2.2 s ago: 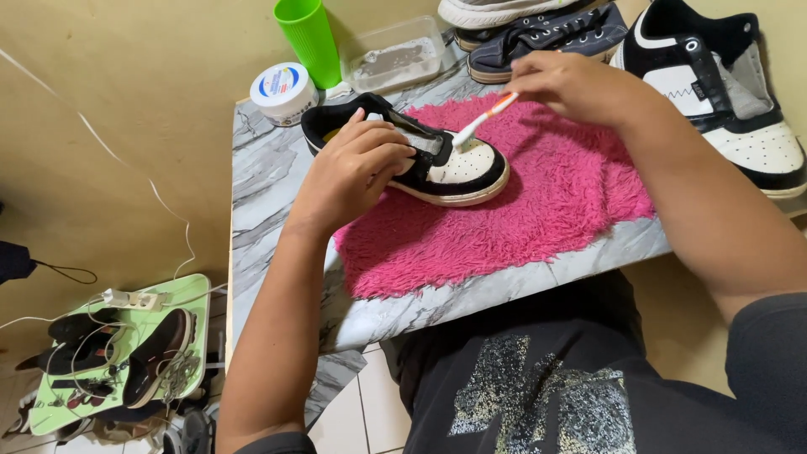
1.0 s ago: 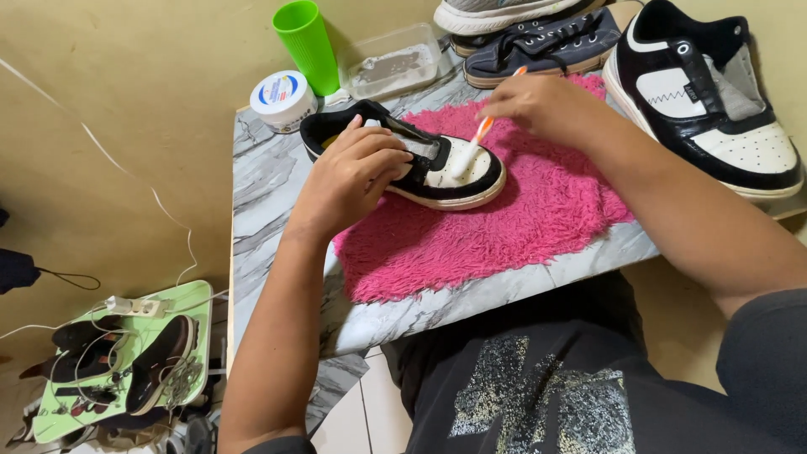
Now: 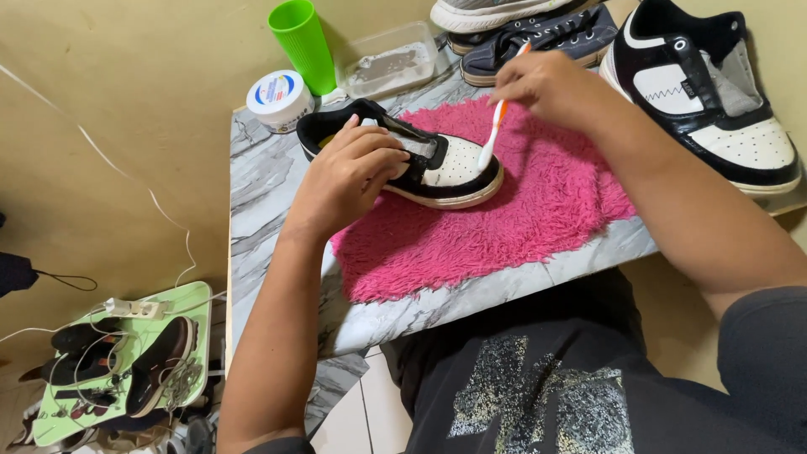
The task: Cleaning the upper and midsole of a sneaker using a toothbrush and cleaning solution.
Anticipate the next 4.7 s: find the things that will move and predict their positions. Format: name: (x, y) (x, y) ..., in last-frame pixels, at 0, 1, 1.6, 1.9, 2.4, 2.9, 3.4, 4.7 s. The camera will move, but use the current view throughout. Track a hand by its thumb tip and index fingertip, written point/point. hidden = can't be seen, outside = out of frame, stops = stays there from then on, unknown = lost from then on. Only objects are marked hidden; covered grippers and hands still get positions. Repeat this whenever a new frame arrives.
orange and white toothbrush: (502, 108) (516, 100) (504, 124) (502, 129) (509, 133) (528, 117) (535, 113) (526, 127)
right hand: (512, 106)/(487, 97) (536, 96)/(504, 91) (525, 119)/(489, 115) (520, 128)/(487, 122) (534, 127)/(496, 127) (549, 113)/(523, 115) (561, 105)/(527, 107) (552, 129)/(523, 128)

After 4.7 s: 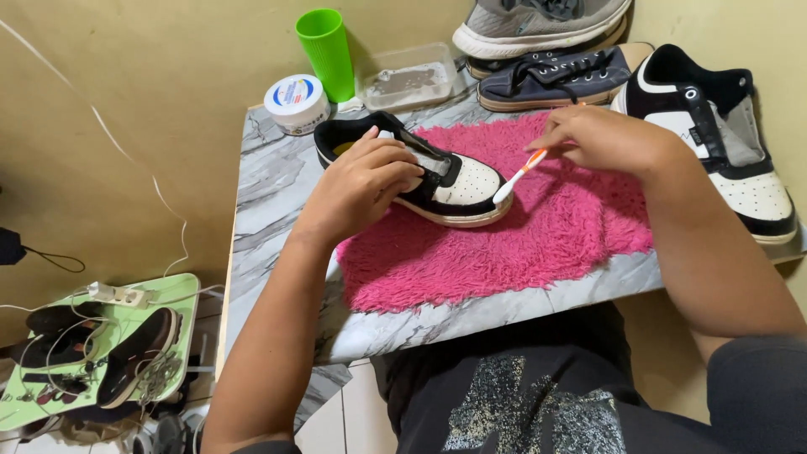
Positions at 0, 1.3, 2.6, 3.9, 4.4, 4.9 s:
orange and white toothbrush: (540, 154) (507, 137) (508, 129) (516, 121) (502, 125) (494, 131)
left hand: (413, 182)/(417, 175) (416, 176)/(420, 174) (415, 177)/(421, 176) (397, 184)/(413, 155) (406, 184)/(418, 162) (405, 185)/(420, 161)
right hand: (565, 158)/(537, 155) (551, 138)/(505, 133) (540, 132)/(503, 124) (553, 130)/(513, 116) (515, 110)/(494, 119) (492, 121)/(479, 124)

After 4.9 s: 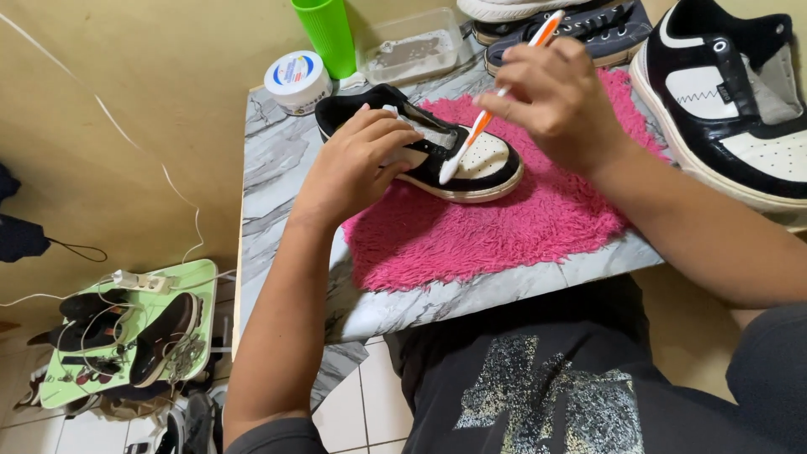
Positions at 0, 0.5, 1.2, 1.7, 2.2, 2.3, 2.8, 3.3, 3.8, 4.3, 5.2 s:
orange and white toothbrush: (497, 101) (479, 121) (483, 120) (475, 137) (494, 106) (492, 113) (492, 114) (507, 95) (526, 89) (560, 140) (563, 78)
left hand: (406, 163)/(420, 136) (406, 164)/(419, 137) (409, 164)/(421, 135) (412, 163)/(421, 136) (411, 163)/(419, 138) (410, 163)/(419, 136) (410, 162)/(419, 138) (413, 161)/(420, 136) (413, 161)/(419, 136) (410, 159)/(420, 134) (400, 129)/(398, 126)
right hand: (495, 90)/(481, 94) (485, 113)/(466, 119) (486, 110)/(466, 117) (486, 129)/(461, 141) (498, 93)/(479, 103) (495, 108)/(479, 115) (500, 106)/(480, 115) (509, 80)/(493, 91) (528, 73)/(515, 90) (572, 146)/(558, 148) (572, 86)/(553, 80)

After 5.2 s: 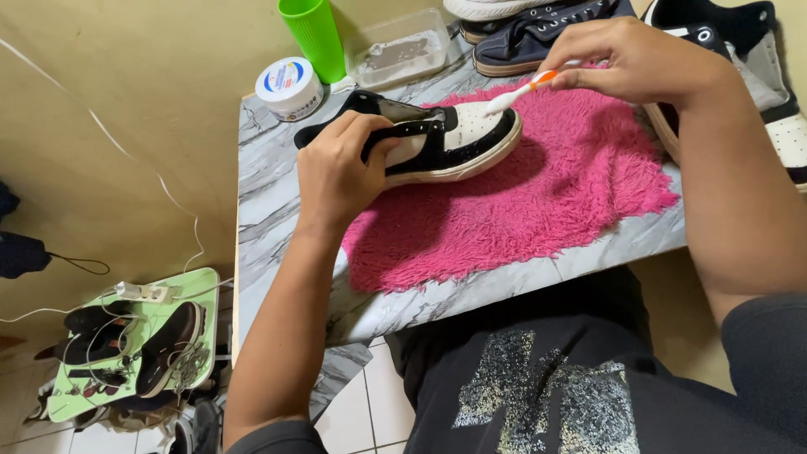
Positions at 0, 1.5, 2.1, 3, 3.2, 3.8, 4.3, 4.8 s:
orange and white toothbrush: (549, 76) (535, 143) (553, 133) (534, 127) (529, 149) (536, 89) (519, 81) (532, 63)
left hand: (389, 133)/(387, 130) (408, 150)/(406, 116) (406, 150)/(405, 116) (364, 208)/(338, 89) (346, 216)/(311, 120) (335, 155)/(307, 178) (339, 158)/(325, 186) (367, 147)/(371, 136)
right hand: (557, 84)/(539, 78) (542, 152)/(546, 152) (567, 137)/(567, 136) (545, 136)/(539, 136) (540, 157)/(538, 164) (549, 107)/(541, 119) (528, 98)/(536, 116) (544, 69)/(527, 64)

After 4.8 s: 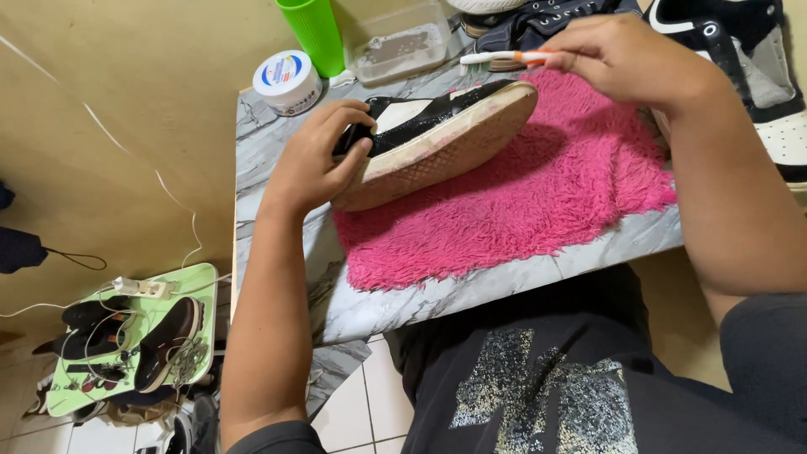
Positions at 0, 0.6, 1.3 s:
orange and white toothbrush: (536, 55) (517, 80) (552, 56)
right hand: (548, 62)/(531, 57) (519, 62)/(516, 77) (557, 33)/(571, 58)

